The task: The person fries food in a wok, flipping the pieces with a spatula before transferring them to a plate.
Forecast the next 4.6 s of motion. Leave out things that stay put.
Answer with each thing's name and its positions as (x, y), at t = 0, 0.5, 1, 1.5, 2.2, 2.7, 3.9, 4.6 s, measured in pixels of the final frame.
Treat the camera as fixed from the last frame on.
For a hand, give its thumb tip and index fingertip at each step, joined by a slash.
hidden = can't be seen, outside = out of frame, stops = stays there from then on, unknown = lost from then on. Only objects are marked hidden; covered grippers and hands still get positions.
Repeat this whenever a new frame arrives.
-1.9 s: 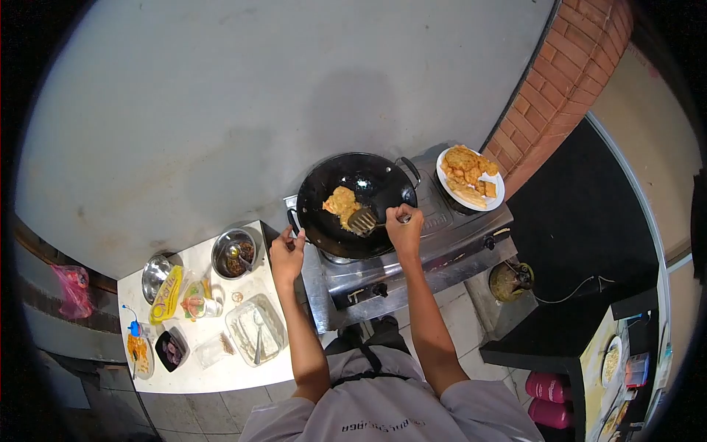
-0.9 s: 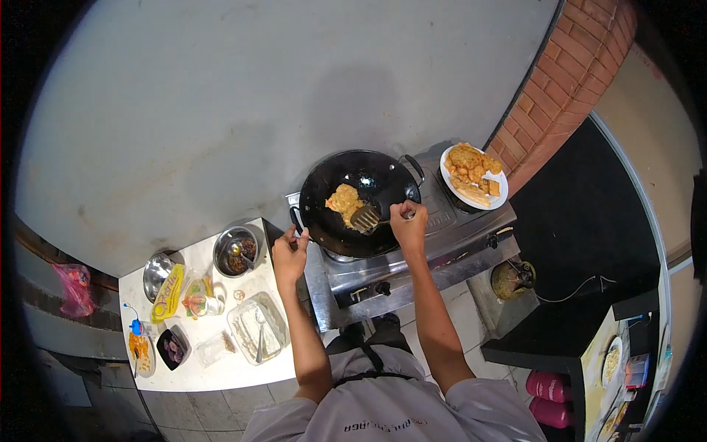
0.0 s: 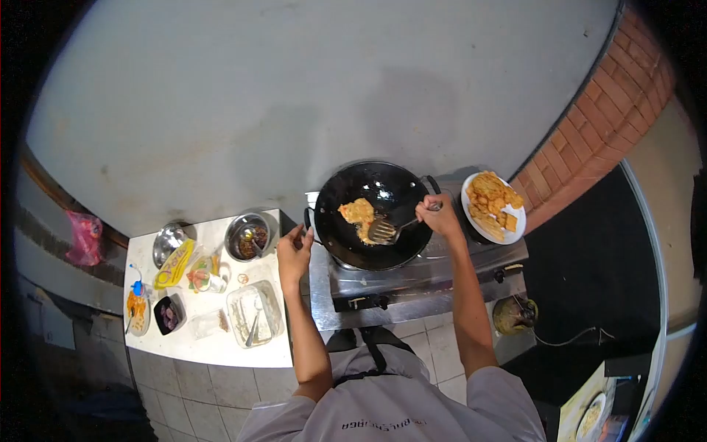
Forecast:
golden fritter: (368, 233) (374, 236) (385, 236) (380, 238) stops
left hand: (312, 230)/(303, 224) (307, 242)/(294, 235) (324, 254)/(309, 244) (313, 235)/(300, 230) (323, 241)/(312, 236) (324, 239)/(313, 234) (321, 253)/(309, 247) (321, 249)/(308, 242)
right hand: (417, 206)/(430, 212) (413, 198)/(429, 201) (427, 201)/(429, 216) (398, 215)/(406, 222) (409, 218)/(414, 229) (415, 215)/(414, 230) (411, 220)/(409, 231) (423, 216)/(424, 234)

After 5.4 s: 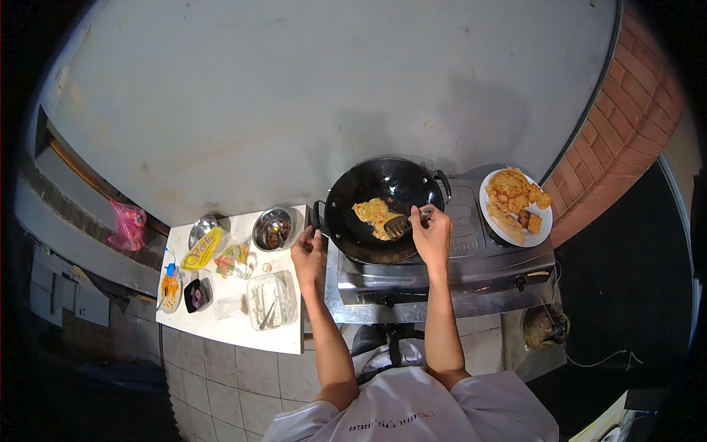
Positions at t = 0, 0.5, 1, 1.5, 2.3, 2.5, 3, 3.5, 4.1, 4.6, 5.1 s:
slotted metal spatula: (405, 224) (395, 222) (393, 224) (399, 221) (396, 226) (401, 220) (403, 225) (399, 224) (388, 231) (373, 246) (354, 254)
left hand: (320, 232)/(311, 226) (316, 209)/(307, 204) (316, 206)/(310, 202) (315, 206)/(311, 206) (313, 210)/(309, 209) (313, 211)/(309, 210) (313, 211)/(308, 208) (315, 212)/(309, 210) (308, 219)/(305, 218) (288, 263)/(294, 258) (268, 281)/(275, 276)
right hand: (415, 208)/(419, 219) (400, 211)/(406, 221) (401, 210)/(404, 221) (407, 205)/(410, 219) (404, 207)/(410, 223) (411, 202)/(416, 218) (412, 206)/(420, 224) (413, 203)/(418, 219) (406, 231)/(401, 240) (394, 250)/(388, 246) (380, 268)/(374, 258)

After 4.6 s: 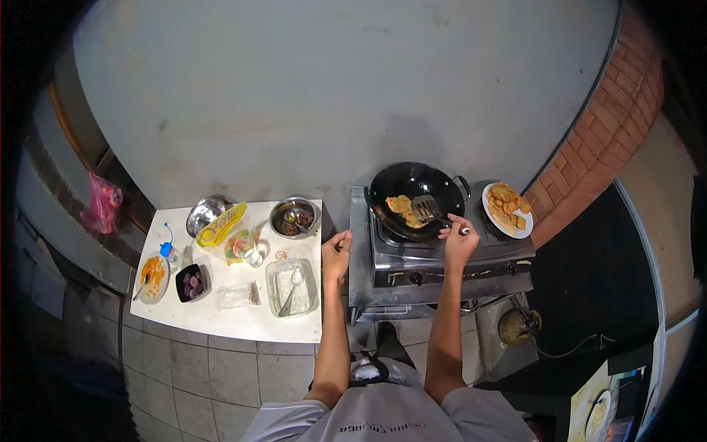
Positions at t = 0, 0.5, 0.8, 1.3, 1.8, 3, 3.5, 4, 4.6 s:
slotted metal spatula: (437, 217) (420, 224) (436, 229) (444, 230) (439, 215) (427, 190) (429, 187) (446, 205) (443, 202)
golden fritter: (414, 220) (414, 220) (414, 220) (414, 220) (414, 220) (414, 220) (423, 211) (428, 199) (429, 193)
left hand: (351, 234)/(351, 232) (328, 250)/(330, 248) (341, 252)/(342, 249) (353, 250)/(354, 246) (360, 243)/(359, 238) (362, 206)/(359, 203) (361, 205)/(357, 202) (375, 204)/(370, 201) (374, 205)/(370, 201)
right hand: (456, 219)/(449, 217) (443, 234)/(437, 227) (457, 244)/(452, 235) (465, 247)/(460, 240) (463, 223)/(456, 219) (445, 172)/(441, 176) (449, 175)/(445, 180) (455, 197)/(454, 203) (449, 199)/(450, 198)

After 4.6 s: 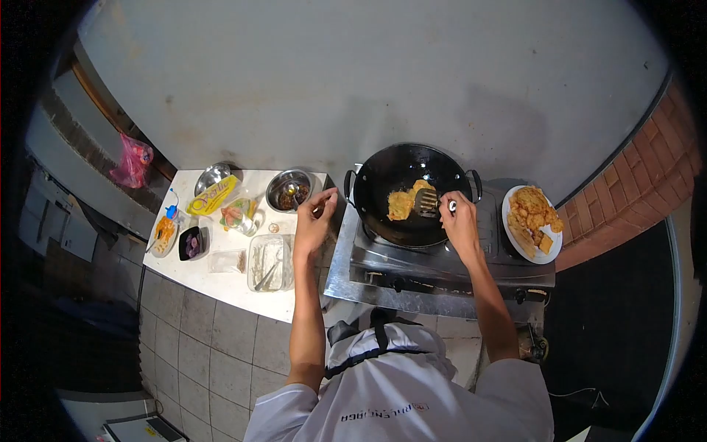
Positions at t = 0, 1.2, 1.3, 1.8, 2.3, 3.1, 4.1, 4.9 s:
slotted metal spatula: (434, 203) (424, 210) (426, 212) (419, 213) (425, 218) (435, 218) (417, 218) (429, 217)
golden fritter with red fleck: (400, 206) (388, 213) (389, 213) (382, 213) (396, 207) stops
left hand: (335, 198)/(337, 192) (322, 208)/(323, 203) (323, 208)/(324, 203) (328, 209)/(330, 203) (327, 206)/(329, 200) (329, 203)/(331, 198) (337, 209)/(337, 203) (342, 180)/(336, 179)
right hand: (443, 202)/(445, 201) (451, 206)/(444, 211) (452, 209)/(446, 213) (444, 212)/(438, 216) (449, 219)/(443, 220) (458, 223)/(454, 225) (445, 204)/(447, 218) (449, 205)/(448, 222)

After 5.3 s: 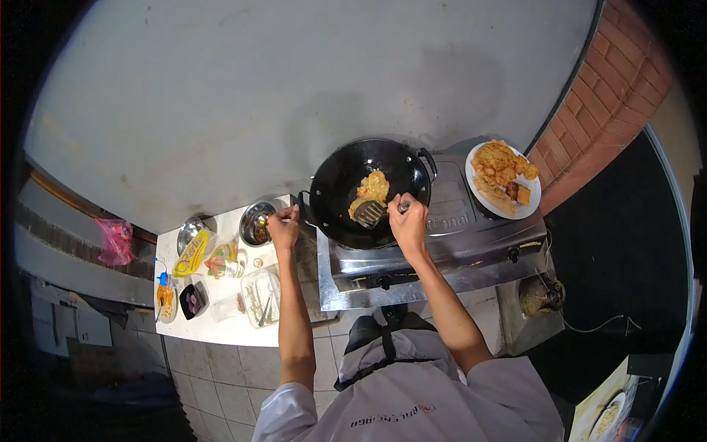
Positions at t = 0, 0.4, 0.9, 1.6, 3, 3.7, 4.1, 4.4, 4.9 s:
slotted metal spatula: (381, 212) (373, 216) (376, 216) (398, 202) (375, 184) (383, 190) (385, 188) (378, 186) (333, 174)
golden fritter with red fleck: (357, 208) (357, 208) (357, 208) (357, 208) (357, 208) (357, 208) (370, 205) (383, 204) (383, 204)
golden fritter: (373, 186) (373, 186) (373, 186) (373, 186) (373, 186) (366, 185) (368, 177) (370, 183) (337, 190)
left hand: (295, 207)/(291, 209) (296, 208)/(295, 209) (295, 201)/(295, 201) (302, 207)/(299, 201) (288, 208)/(289, 203) (285, 206)/(286, 202) (286, 206)/(286, 201) (288, 207)/(289, 202) (281, 206)/(283, 202)
right hand: (395, 198)/(399, 210) (389, 202)/(390, 213) (397, 198)/(393, 211) (405, 197)/(407, 196) (385, 163)/(390, 169) (400, 171)/(400, 177) (411, 170)/(409, 176) (390, 164)/(393, 171) (333, 144)/(346, 151)

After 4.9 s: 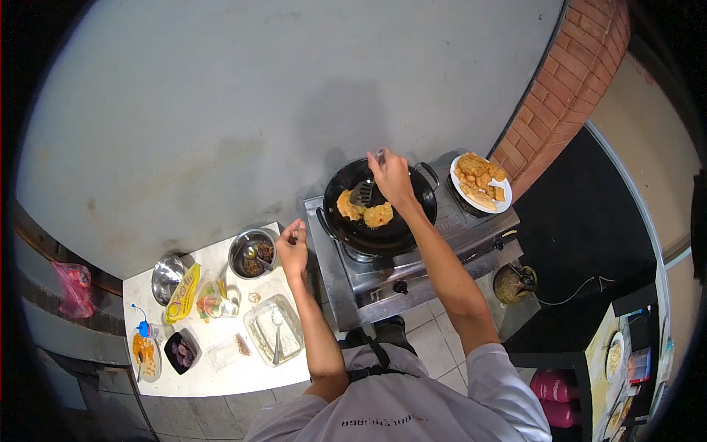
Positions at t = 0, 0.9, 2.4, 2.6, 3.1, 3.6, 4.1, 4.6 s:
slotted metal spatula: (369, 183) (383, 212) (424, 199) (421, 196) (429, 192) (421, 182) (413, 196) (412, 193)
golden fritter: (349, 206) (362, 212) stops
left hand: (304, 223)/(301, 221) (313, 223)/(310, 219) (349, 228)/(341, 226) (343, 236)/(335, 233) (343, 239)/(336, 236) (337, 238)/(330, 236) stops
right hand: (370, 155)/(380, 162) (407, 199)/(405, 205) (438, 189)/(434, 191) (439, 185)/(434, 187) (442, 177)/(436, 180) (434, 174)/(429, 173) (431, 173)/(424, 178) (438, 168)/(431, 173)

